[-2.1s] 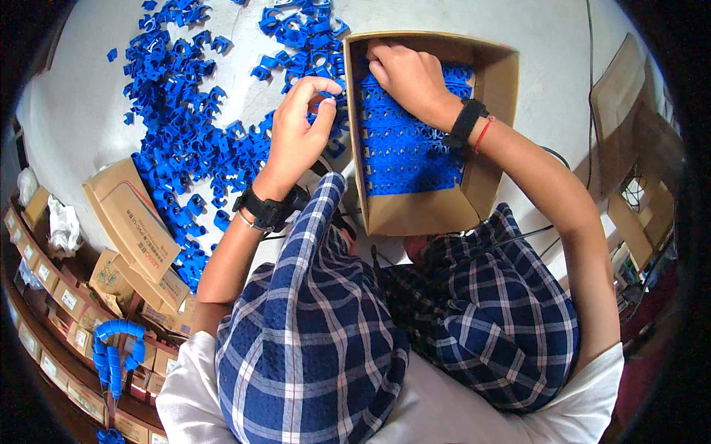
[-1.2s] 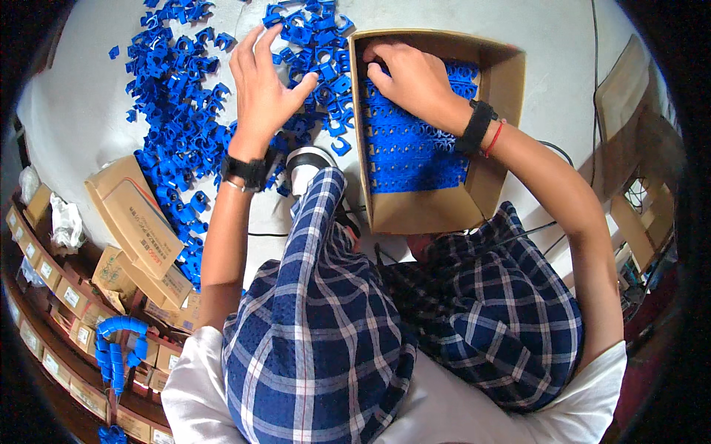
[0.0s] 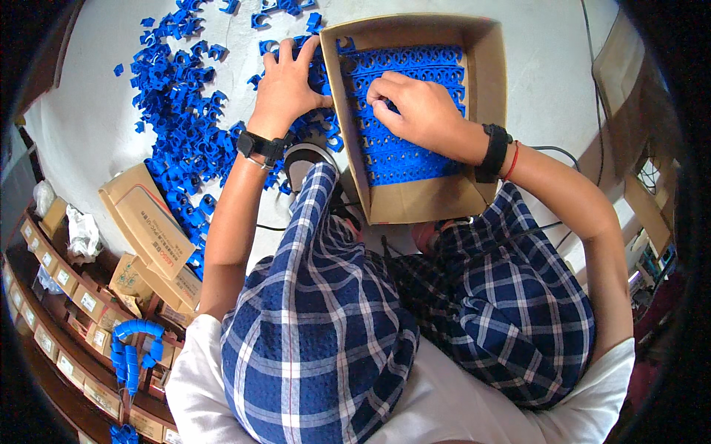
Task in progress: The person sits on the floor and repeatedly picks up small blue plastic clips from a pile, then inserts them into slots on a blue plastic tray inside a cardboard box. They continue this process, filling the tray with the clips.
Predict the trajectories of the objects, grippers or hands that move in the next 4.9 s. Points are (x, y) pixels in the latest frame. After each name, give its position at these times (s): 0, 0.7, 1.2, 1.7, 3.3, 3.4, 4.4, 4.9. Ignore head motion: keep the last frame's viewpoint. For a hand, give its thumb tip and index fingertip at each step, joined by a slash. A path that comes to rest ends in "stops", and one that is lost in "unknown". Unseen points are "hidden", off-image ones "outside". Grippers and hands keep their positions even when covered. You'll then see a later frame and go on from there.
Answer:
handful of blue plastic clips: (314, 73) (316, 79) (314, 79) (292, 80) (274, 104) (274, 103) stops
left hand: (321, 96)/(318, 39) (329, 100)/(320, 56) (320, 98)/(315, 57) (300, 96)/(293, 61) (237, 105)/(270, 80) (236, 104)/(269, 79) (244, 95)/(270, 73) (245, 94)/(277, 75)
right hand: (378, 103)/(379, 100) (375, 113)/(376, 109) (376, 114)/(377, 109) (376, 109)/(379, 105) (363, 61)/(372, 64) (366, 63)/(376, 68) (379, 58)/(388, 53) (377, 56)/(389, 57)

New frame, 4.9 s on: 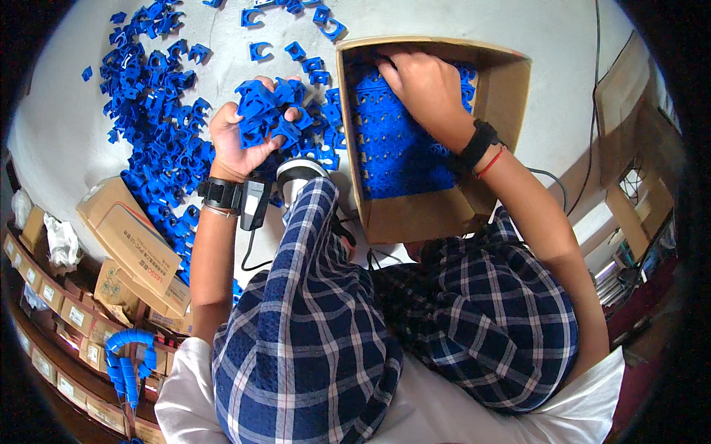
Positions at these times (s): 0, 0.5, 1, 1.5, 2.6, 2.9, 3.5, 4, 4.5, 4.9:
handful of blue plastic clips: (270, 113) (269, 111) (270, 112) (283, 119) (285, 125) (280, 126) (278, 121) (281, 118) stops
blue plastic clip: hidden hidden hidden (314, 99) (310, 104) (318, 101) (417, 82) (402, 64) (400, 57) (397, 57)
left hand: (234, 109)/(269, 85) (235, 108)/(270, 84) (234, 108)/(272, 84) (250, 115)/(293, 93) (281, 97)/(305, 98) (267, 94)/(286, 111) (262, 87)/(278, 104) (265, 86)/(283, 102) stops
right hand: (381, 65)/(392, 67) (377, 63)/(389, 67) (376, 65)/(377, 57) (327, 115)/(322, 85) (309, 119)/(297, 96) (319, 100)/(304, 87) (403, 85)/(396, 77) (402, 68)/(408, 63) (397, 61)/(401, 58) (393, 60)/(399, 60)

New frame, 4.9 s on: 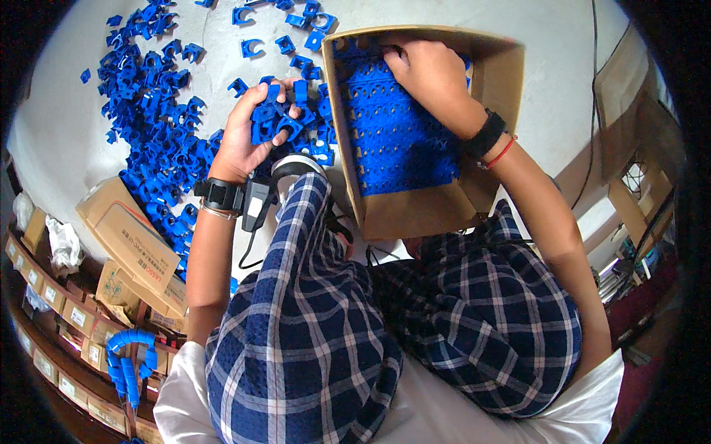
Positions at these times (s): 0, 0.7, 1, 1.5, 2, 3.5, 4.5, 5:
handful of blue plastic clips: (277, 114) (296, 130) (298, 130) (297, 121) stops
blue plastic clip: (391, 50) hidden hidden hidden hidden (378, 42) stops
blue plastic clip: hidden (303, 93) (312, 87) (336, 70) (382, 68) (418, 53) (410, 50) (408, 49)
left hand: (260, 81)/(278, 99) (301, 83)/(322, 93) (287, 75)/(319, 87) (280, 69)/(321, 99) (285, 71)/(320, 101) (287, 76)/(319, 107) stops
right hand: (387, 53)/(393, 53) (302, 122)/(314, 85) (310, 111)/(322, 89) (350, 81)/(344, 69) (371, 76)/(374, 65) (425, 58)/(423, 50) (417, 59)/(411, 50) (419, 58)/(410, 49)

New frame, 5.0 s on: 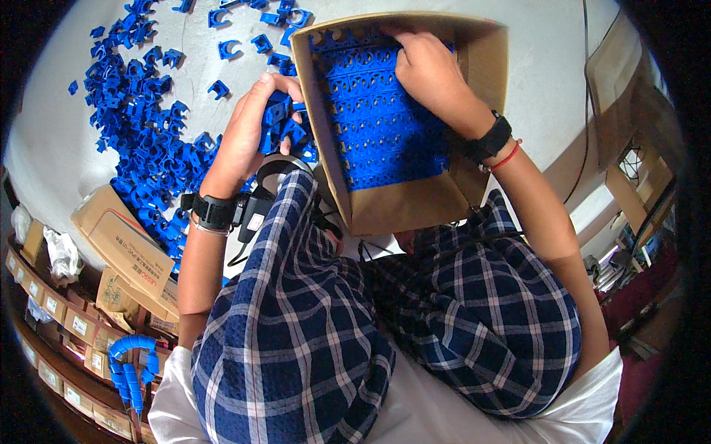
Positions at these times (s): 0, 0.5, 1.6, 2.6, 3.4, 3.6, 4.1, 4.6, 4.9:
handful of blue plastic clips: (278, 120) (278, 119) (262, 118) (250, 115) (249, 120) stops
blue plastic clip: hidden hidden (293, 114) (403, 44) (417, 47) (416, 45) (406, 45) (405, 39) (403, 40)
left hand: (267, 73)/(298, 102) (267, 72)/(298, 100) (221, 79)/(241, 94) (211, 79)/(224, 103) (212, 83)/(227, 105) (213, 85)/(228, 105) (215, 84)/(230, 103) stops
right hand: (402, 48)/(392, 40) (401, 50)/(391, 40) (308, 148)/(292, 131) (404, 48)/(410, 38) (408, 43)/(410, 37) (407, 42)/(409, 39) (404, 50)/(412, 48) stops

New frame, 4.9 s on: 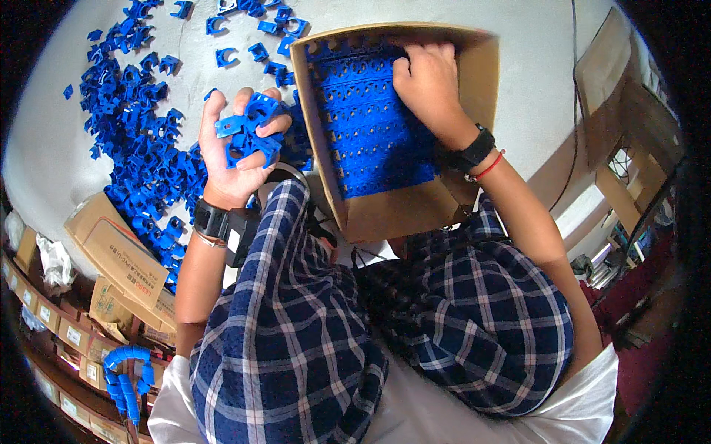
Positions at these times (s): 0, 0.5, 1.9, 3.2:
handful of blue plastic clips: (251, 129) (264, 138) (260, 147) (261, 144)
blue plastic clip: (262, 108) (283, 115) (406, 54) (417, 50)
left hand: (217, 92)/(232, 114) (223, 88)/(251, 113) (229, 92)/(251, 123) (232, 90)/(252, 120)
right hand: (401, 60)/(404, 52) (323, 119)/(296, 93) (412, 57)/(414, 51) (426, 56)/(424, 51)

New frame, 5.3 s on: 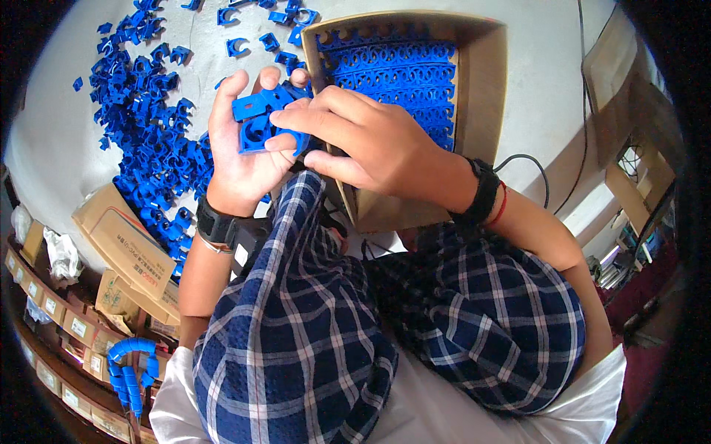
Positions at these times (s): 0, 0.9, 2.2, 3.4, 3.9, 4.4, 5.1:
handful of blue plastic clips: (268, 120) (270, 121) (271, 126) (243, 108) (347, 120) (347, 169) (333, 161)
blue plastic clip: (300, 140) (398, 90) hidden (437, 32) stops
blue plastic clip: hidden hidden hidden hidden hidden (372, 145) (364, 132)
left hand: (237, 74)/(268, 84) (244, 76)/(266, 92) (243, 82)/(267, 100) (194, 65)/(229, 71) (347, 57)/(401, 59) (346, 127)/(385, 139) (333, 120)/(378, 118)
right hand: (314, 164)/(290, 128) (382, 108)/(393, 82) (445, 44)/(446, 48) outside (446, 68)/(416, 22) (386, 165)/(375, 137) (372, 149)/(357, 119)

